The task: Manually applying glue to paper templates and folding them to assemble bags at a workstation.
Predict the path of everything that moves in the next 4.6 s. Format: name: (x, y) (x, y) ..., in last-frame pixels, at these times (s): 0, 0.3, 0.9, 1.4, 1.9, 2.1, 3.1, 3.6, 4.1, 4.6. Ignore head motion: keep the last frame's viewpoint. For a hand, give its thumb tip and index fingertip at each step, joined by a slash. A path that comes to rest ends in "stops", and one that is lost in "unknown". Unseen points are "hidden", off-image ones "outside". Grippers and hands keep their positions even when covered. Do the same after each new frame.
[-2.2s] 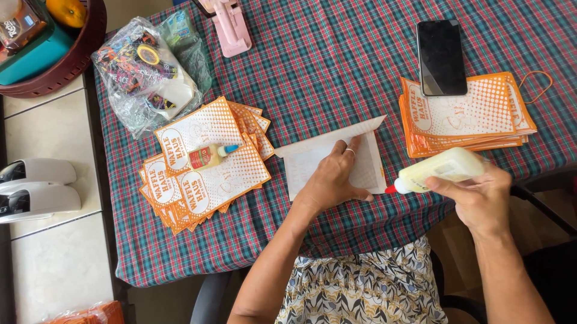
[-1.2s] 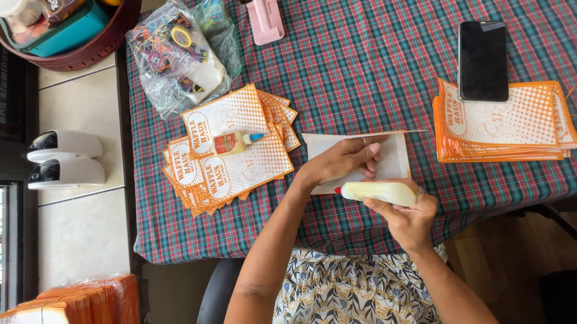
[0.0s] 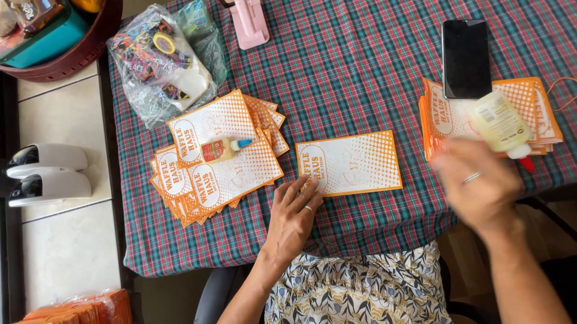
small glue bottle with blue tip: (222, 149) (222, 149) (222, 149) (222, 149) (222, 149) (222, 149) (222, 149) (222, 149) (220, 146) (223, 114)
orange and white paper bag: (349, 164) (347, 164) (348, 164) (348, 163) (347, 164) (347, 163) (365, 216) (241, 196) (232, 183) (222, 166)
orange and white paper bag: (473, 112) (473, 112) (473, 112) (473, 112) (473, 112) (473, 112) (471, 108) (461, 109) (452, 111) (452, 111)
left hand: (317, 200)/(323, 191) (317, 199)/(322, 189) (324, 202)/(324, 195) (326, 201)/(322, 191) (360, 160)/(365, 154) (319, 157)/(320, 152) (360, 231)/(372, 208) (231, 196)/(217, 179) (245, 202)/(234, 177) (197, 188)/(190, 169)
right hand: (438, 157)/(435, 160) (388, 189)/(383, 186) (389, 188)/(383, 187) (395, 189)/(386, 138) (394, 187)/(383, 139) (396, 188)/(384, 136) (458, 119)/(455, 113) (436, 120)/(452, 118) (259, 145)/(250, 133) (250, 118)/(244, 102)

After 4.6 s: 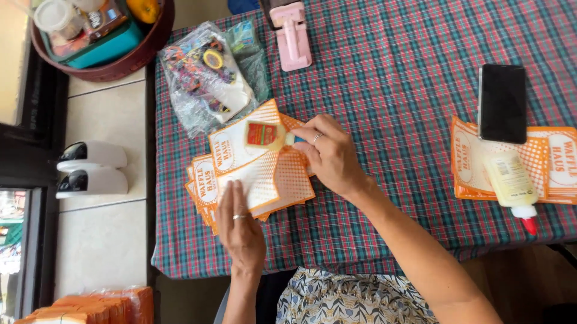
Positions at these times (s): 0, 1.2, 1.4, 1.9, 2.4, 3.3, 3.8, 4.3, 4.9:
large glue bottle with red tip: (513, 184) (513, 184) (513, 184) (458, 206) (503, 208) (509, 207) stops
small glue bottle with blue tip: (269, 136) (278, 156) stops
orange and white paper bag: (496, 160) (512, 157) (453, 171) (396, 185) (394, 189) (391, 196) (392, 197) (387, 199) (384, 199)
left hand: (238, 202)/(236, 186) (356, 199)/(351, 198) (356, 206)/(353, 198) (396, 224)/(393, 199) (389, 226)/(384, 209) (380, 222)/(375, 220) (376, 205)/(371, 205) (396, 209)/(422, 191) (423, 218)/(411, 201)
right hand: (295, 143)/(293, 128) (476, 178)/(472, 175) (412, 202)/(409, 195) (437, 216)/(470, 193) (499, 222)/(507, 190) (464, 218)/(446, 200) (448, 219)/(420, 207) (442, 226)/(434, 210) (435, 230)/(428, 228)

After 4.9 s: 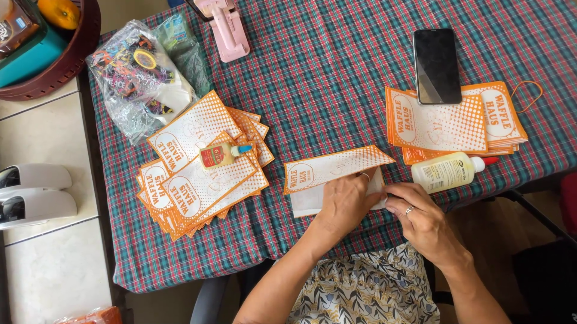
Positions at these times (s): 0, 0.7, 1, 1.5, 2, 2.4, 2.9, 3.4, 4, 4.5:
large glue bottle with red tip: (447, 172) (447, 172) (447, 172) (445, 185) (411, 162) (405, 146) (421, 188) (426, 194) (351, 212) (389, 190)
left hand: (379, 194)/(367, 180) (381, 212)/(362, 187) (381, 211)/(370, 167) (359, 197)/(344, 156) (360, 198)/(345, 150) (364, 213)/(346, 151) (365, 219)/(346, 154) (361, 201)/(338, 180) (333, 164)/(346, 159) (340, 171)/(346, 170)
right hand: (387, 204)/(381, 204) (394, 198)/(391, 183) (391, 218)/(390, 190) (447, 200)/(451, 172) (398, 173)/(411, 160) (394, 153)/(411, 141) (412, 197)/(421, 187) (415, 203)/(430, 190) (335, 220)/(345, 205) (369, 195)/(394, 173)

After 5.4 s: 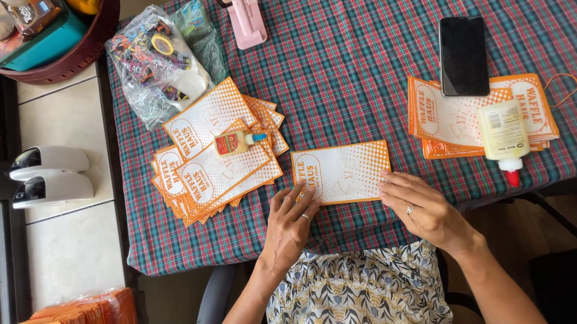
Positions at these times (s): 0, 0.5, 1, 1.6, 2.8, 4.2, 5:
small glue bottle with blue tip: (235, 142) (235, 142) (235, 142) (235, 142) (235, 142) (238, 138) (298, 208)
orange and white paper bag: (342, 173) (342, 173) (342, 173) (341, 174) (342, 173) (230, 175) (230, 175)
left hand: (312, 209)/(320, 198) (311, 206)/(319, 197) (316, 216)/(318, 200) (362, 188)/(362, 188) (366, 211)/(319, 162) (237, 146)/(233, 126) (317, 225)/(294, 193)
right hand: (385, 204)/(379, 194) (384, 201)/(380, 195) (388, 199)/(375, 164) (388, 202)/(380, 146) (413, 187)/(391, 143) (440, 125)/(441, 123) (244, 130)/(241, 95)

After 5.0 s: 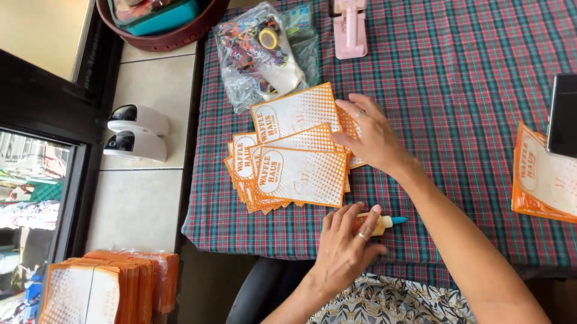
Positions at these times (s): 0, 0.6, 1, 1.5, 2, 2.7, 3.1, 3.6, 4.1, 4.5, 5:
stack of orange and white paper bags: (293, 151) (281, 159) (290, 161) (299, 160) (322, 145) (417, 122) (418, 134) (415, 141) (419, 153) (410, 137) (406, 141)
left hand: (390, 247)/(379, 209) (323, 198)/(285, 122) (300, 153)/(259, 135) (293, 164)/(274, 132) (314, 152)/(298, 115) (406, 164)/(361, 102) (409, 163)/(372, 103) (402, 166)/(364, 110) (432, 193)/(357, 105) (422, 177)/(373, 102) (417, 175)/(373, 107)
right hand: (334, 136)/(338, 103) (311, 145)/(312, 104) (326, 190)/(347, 152) (334, 181)/(366, 144) (341, 178)/(385, 135) (382, 164)/(406, 125) (392, 164)/(431, 117) (404, 170)/(436, 124) (399, 193)/(474, 108) (385, 221)/(399, 136) (375, 206)/(393, 124)

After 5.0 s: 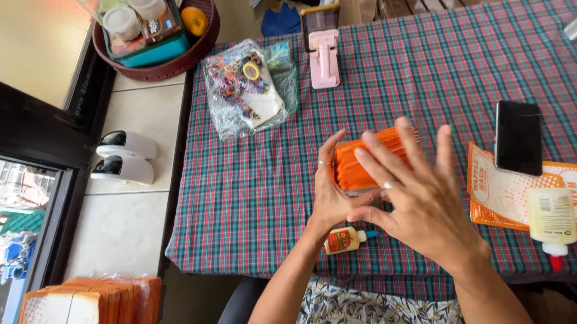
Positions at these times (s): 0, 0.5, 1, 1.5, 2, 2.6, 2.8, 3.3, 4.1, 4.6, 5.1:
small glue bottle with blue tip: (346, 239) (346, 239) (346, 239) (346, 239) (346, 239) (346, 239) (346, 239) (346, 239) (288, 193) (257, 177) (257, 177)
stack of orange and white paper bags: (372, 162) (384, 176) (381, 167) (390, 162) (387, 167) (393, 165) (388, 162) (371, 182) (266, 175) (256, 178) (225, 179)
left hand: (382, 191)/(343, 133) (382, 195)/(353, 140) (382, 193)/(357, 143) (389, 190)/(360, 137) (382, 190)/(352, 142) (384, 179)/(369, 149) (380, 170)/(364, 156) (347, 182)/(340, 178) (256, 170)/(252, 160) (239, 174)/(241, 161) (208, 184)/(205, 174)
right hand: (348, 221)/(359, 147) (385, 210)/(431, 129) (358, 217)/(385, 133) (374, 217)/(430, 123) (383, 215)/(447, 123) (394, 208)/(421, 133) (382, 183)/(384, 154) (384, 182)/(389, 169) (283, 213)/(294, 193) (335, 217)/(334, 195) (420, 221)/(419, 205)

